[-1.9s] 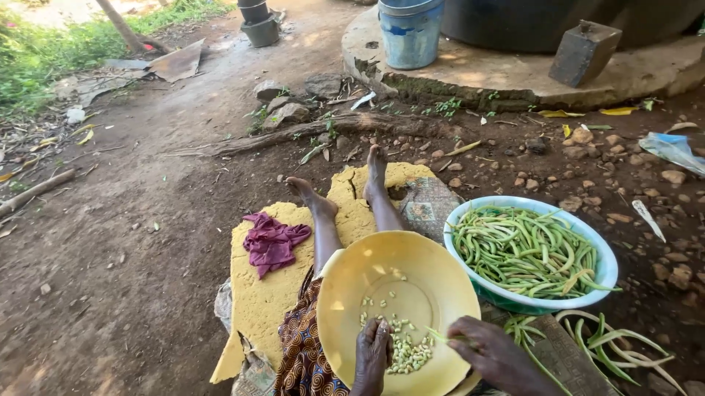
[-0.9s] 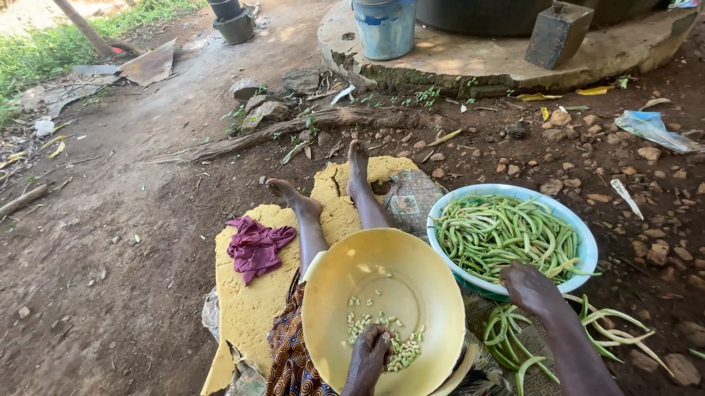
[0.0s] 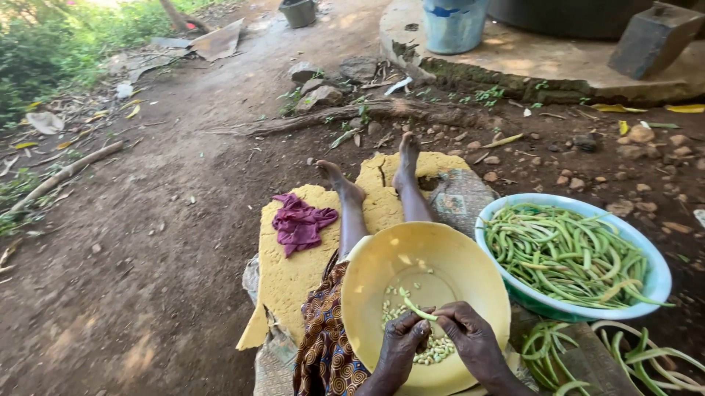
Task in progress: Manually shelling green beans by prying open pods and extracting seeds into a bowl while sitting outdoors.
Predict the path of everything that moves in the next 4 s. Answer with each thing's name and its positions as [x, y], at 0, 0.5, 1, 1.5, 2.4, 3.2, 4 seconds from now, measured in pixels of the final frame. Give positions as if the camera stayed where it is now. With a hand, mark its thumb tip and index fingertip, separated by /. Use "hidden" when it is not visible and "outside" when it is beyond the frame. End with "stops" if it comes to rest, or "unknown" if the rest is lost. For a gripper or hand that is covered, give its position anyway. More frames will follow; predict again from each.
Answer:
green bean pod: [419, 311] [428, 306] [438, 307] [436, 316] [432, 312] [434, 309] [425, 320]
left hand: [426, 327]/[433, 313] [428, 333]/[430, 332] [429, 334]/[433, 332] [426, 340]/[425, 344] [433, 330]/[434, 325] [422, 338]/[439, 323] [422, 325]/[423, 325]
right hand: [440, 321]/[433, 316] [425, 317]/[427, 320] [433, 314]/[433, 319] [432, 322]/[429, 322] [428, 329]/[424, 328] [437, 317]/[424, 314] [431, 322]/[425, 313]

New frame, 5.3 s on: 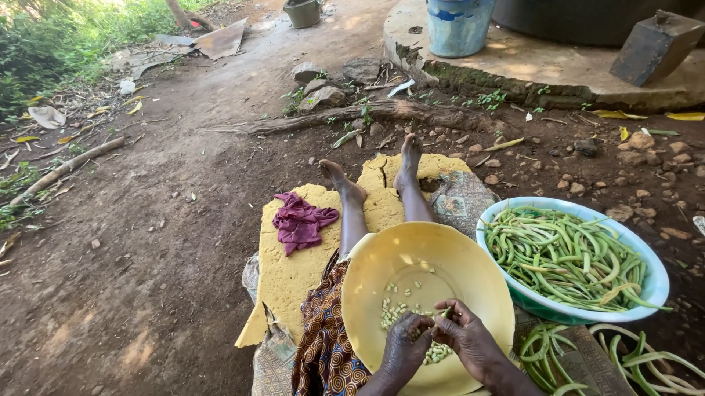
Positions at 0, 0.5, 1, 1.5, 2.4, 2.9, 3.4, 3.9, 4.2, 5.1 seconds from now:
green bean pod: [438, 318] [438, 335] [433, 338] [426, 330] [433, 348] [438, 338] [436, 336] [432, 329] [431, 334] hidden
left hand: [435, 333]/[434, 328] [434, 335]/[436, 336] [429, 336]/[432, 341] [421, 329]/[426, 333] [425, 335]/[431, 337] [431, 329]/[433, 326] [434, 332]/[436, 331] [429, 328]/[431, 330] [432, 329]/[436, 332] [418, 317]/[420, 328]
right hand: [439, 321]/[436, 308] [437, 316]/[437, 320] [433, 321]/[436, 327] [432, 335]/[426, 320] [431, 333]/[430, 331] [433, 322]/[435, 323] [438, 324]/[442, 324] [436, 327]/[437, 323] [434, 331]/[434, 324] [586, 324]/[590, 316]

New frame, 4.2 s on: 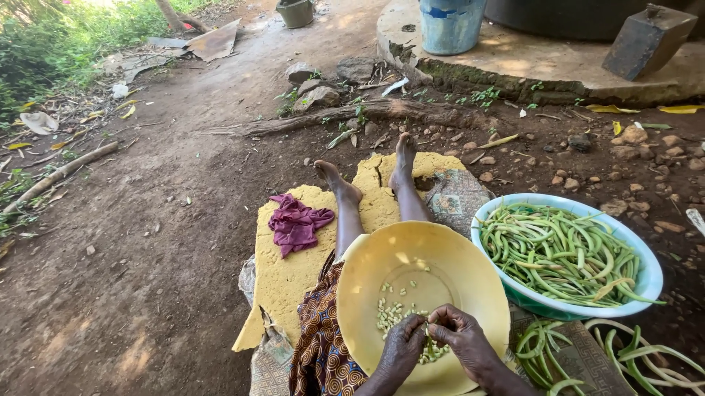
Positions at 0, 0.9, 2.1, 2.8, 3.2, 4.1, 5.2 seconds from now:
pale yellow bean pod: hidden hidden [439, 308] [434, 310] [434, 314] [440, 310] [422, 314]
left hand: [427, 328]/[432, 331] [414, 316]/[417, 327] [432, 332]/[435, 334] [428, 336]/[432, 340] [427, 336]/[425, 336] [436, 325]/[431, 328] [427, 324]/[426, 322]
right hand: [431, 330]/[431, 323] [580, 320]/[584, 312] [436, 311]/[438, 311] [432, 322]/[433, 325] [433, 323]/[431, 324] [434, 322]/[428, 317] [426, 327]/[425, 324]

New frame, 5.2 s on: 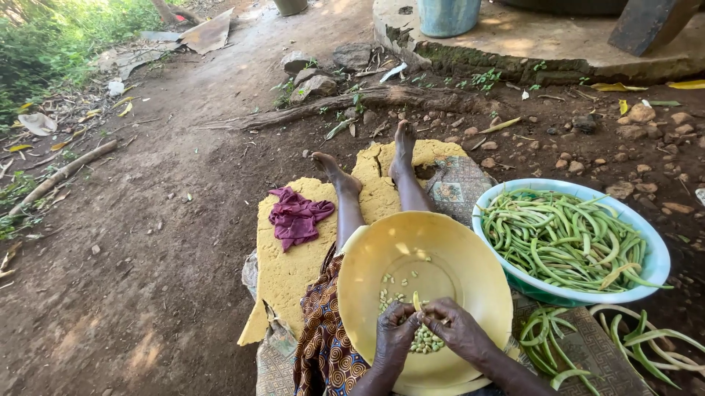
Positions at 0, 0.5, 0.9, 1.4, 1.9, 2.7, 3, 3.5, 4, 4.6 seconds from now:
pale yellow bean pod: [419, 307] [433, 316] [434, 331] [428, 316] [429, 310] [429, 311] [429, 315] [424, 313] [419, 308] [439, 315]
left hand: [424, 316]/[422, 315] [430, 322]/[432, 322] [427, 327]/[427, 331] [420, 320]/[421, 327] [425, 312]/[422, 321] [430, 318]/[428, 311] [423, 316]/[428, 320] [423, 314]/[425, 322] [410, 313]/[414, 302] [425, 323]/[431, 326]
right hand: [422, 320]/[422, 316] [434, 308]/[427, 310] [433, 311]/[428, 316] [429, 317]/[424, 313] [430, 315]/[423, 306] [436, 306]/[426, 306] [433, 312]/[432, 308] [429, 318]/[426, 311] [430, 317]/[425, 300] [491, 290]/[487, 289]

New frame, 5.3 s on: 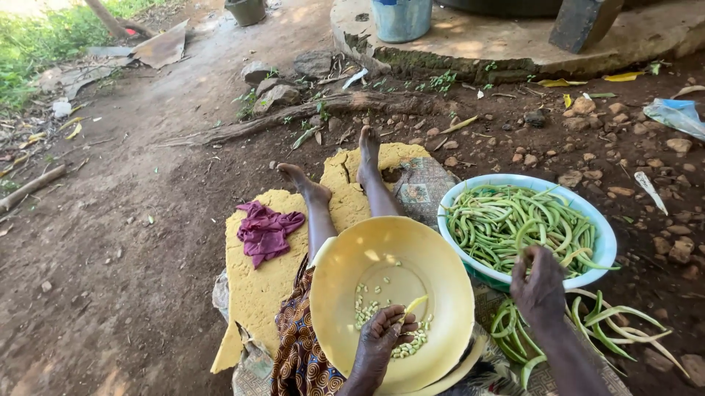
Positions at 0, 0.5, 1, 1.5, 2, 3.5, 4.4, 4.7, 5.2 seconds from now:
long green bean pod: [529, 233] [446, 303] [439, 327] [390, 299] [408, 293] [402, 293] [409, 294] [408, 296] [406, 298]
left hand: [402, 326]/[403, 311] [407, 327]/[407, 319] [396, 322]/[407, 309] [390, 322]/[395, 316] [398, 325]/[402, 322] [395, 318]/[395, 321] [396, 321]/[397, 320] [395, 323]/[400, 320] [392, 322]/[390, 325]
right hand: [519, 258]/[525, 254] [456, 313]/[453, 309] [461, 331]/[448, 324] [398, 303]/[393, 302] [408, 298]/[406, 300] [398, 314]/[397, 315] [402, 314]/[399, 308] [405, 307]/[400, 306] [399, 316]/[395, 313]

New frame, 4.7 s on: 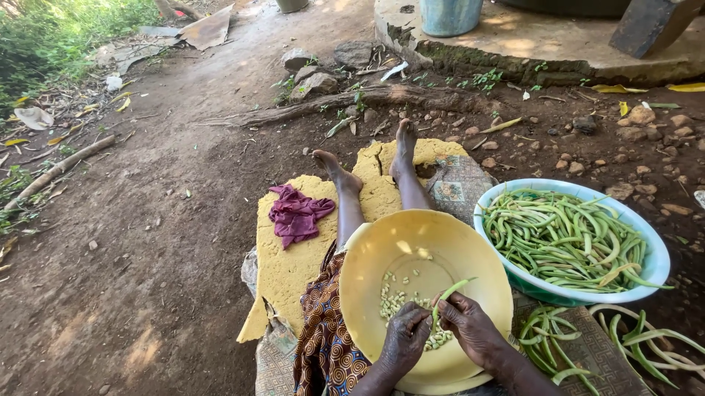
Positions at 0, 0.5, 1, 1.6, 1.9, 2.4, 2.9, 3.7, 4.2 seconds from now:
long green bean pod: [445, 296] [442, 298] [445, 297] [422, 299] [421, 295] [430, 316] [421, 308] [419, 313] [421, 335]
left hand: [430, 321]/[435, 319] [426, 319]/[423, 322] [420, 313]/[424, 319] [428, 314]/[428, 316] [422, 310]/[420, 315] [425, 314]/[431, 316] [426, 312]/[422, 315] [413, 315]/[411, 298] [418, 308]/[425, 321]
right hand: [439, 306]/[434, 305] [432, 314]/[428, 311] [435, 314]/[427, 306] [426, 321]/[410, 304] [428, 316]/[417, 304] [434, 312]/[423, 303] [424, 319]/[417, 302] [423, 323]/[414, 298] [421, 322]/[419, 302]

